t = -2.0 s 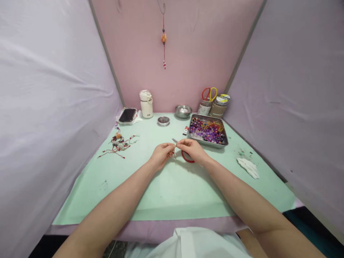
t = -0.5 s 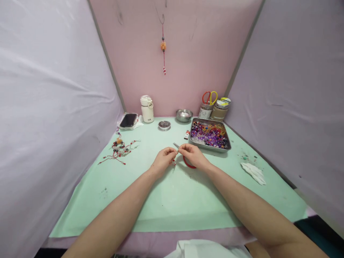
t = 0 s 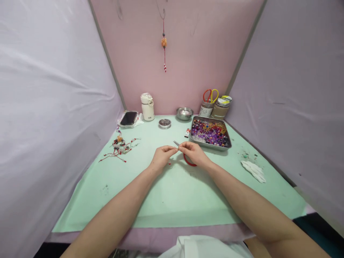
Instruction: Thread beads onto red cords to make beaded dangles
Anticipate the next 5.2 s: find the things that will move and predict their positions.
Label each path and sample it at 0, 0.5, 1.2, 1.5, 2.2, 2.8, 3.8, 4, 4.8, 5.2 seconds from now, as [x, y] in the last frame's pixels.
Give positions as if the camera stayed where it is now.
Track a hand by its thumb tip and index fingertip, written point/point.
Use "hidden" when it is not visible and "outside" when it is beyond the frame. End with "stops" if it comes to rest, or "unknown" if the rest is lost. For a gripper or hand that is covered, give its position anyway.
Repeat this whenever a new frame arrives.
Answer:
small beaded red cord dangle: [172, 158] [171, 158] [175, 154] [174, 153] [181, 152] [179, 152] [180, 152] [179, 153] [163, 151] [156, 146]
left hand: [179, 149]/[178, 150] [180, 149]/[179, 149] [170, 140]/[173, 144] [168, 139]/[172, 142] [168, 143]/[168, 142] [175, 141]/[180, 147] [182, 150]/[182, 154] [180, 147]/[184, 153] [162, 141]/[166, 141] [159, 133]/[158, 135]
right hand: [178, 147]/[179, 149] [180, 145]/[180, 148] [183, 144]/[179, 144] [179, 153]/[175, 150] [186, 139]/[187, 141] [182, 145]/[182, 147] [187, 143]/[186, 145] [187, 142]/[186, 144] [180, 148]/[179, 146] [178, 150]/[178, 148]

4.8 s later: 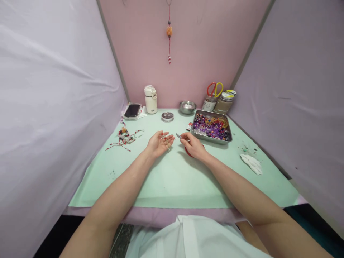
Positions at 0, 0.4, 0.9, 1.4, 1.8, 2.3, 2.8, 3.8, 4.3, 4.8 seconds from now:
small beaded red cord dangle: [166, 142] [159, 137] [121, 131] hidden hidden hidden hidden hidden hidden hidden
small round metal bead tin: [167, 116] [167, 116] [167, 116] [167, 116] [167, 116] [167, 116] [167, 116] [165, 132] [169, 122] [169, 122]
left hand: [165, 132]/[168, 132] [162, 125]/[161, 127] [130, 119]/[122, 116] [149, 126]/[146, 121] [156, 130]/[155, 125] [159, 132]/[157, 127] [163, 136]/[164, 132] [164, 132]/[165, 134] [167, 135]/[167, 138] [165, 134]/[167, 135]
right hand: [181, 139]/[181, 138] [180, 141]/[180, 140] [180, 141]/[179, 140] [187, 134]/[186, 134] [197, 121]/[196, 120] [179, 124]/[179, 122] [174, 129]/[175, 132] [165, 169]/[166, 169] [165, 156]/[166, 158] [172, 146]/[170, 149]

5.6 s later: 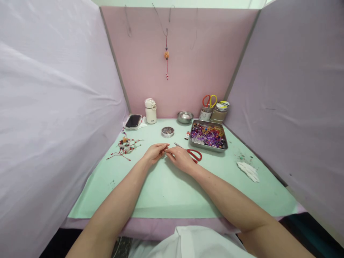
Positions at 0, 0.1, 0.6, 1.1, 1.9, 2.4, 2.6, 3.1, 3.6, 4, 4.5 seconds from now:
red-handled scissors: [190, 153] [190, 153] [190, 153] [190, 153] [190, 153] [185, 155] [185, 156] [181, 150] [177, 149] [175, 148] [188, 152]
left hand: [168, 144]/[169, 145] [168, 144]/[169, 145] [167, 144]/[168, 144] [171, 150]/[172, 155] [169, 148]/[168, 151] [157, 142]/[159, 144] [156, 141]/[158, 143] [156, 141]/[157, 142] [155, 141]/[157, 142] [157, 142]/[158, 143] [163, 140]/[163, 142]
right hand: [168, 154]/[165, 153] [167, 154]/[165, 155] [166, 154]/[164, 151] [170, 147]/[169, 149] [172, 147]/[173, 148] [183, 157]/[189, 154] [187, 159]/[191, 159] [176, 152]/[180, 152] unknown

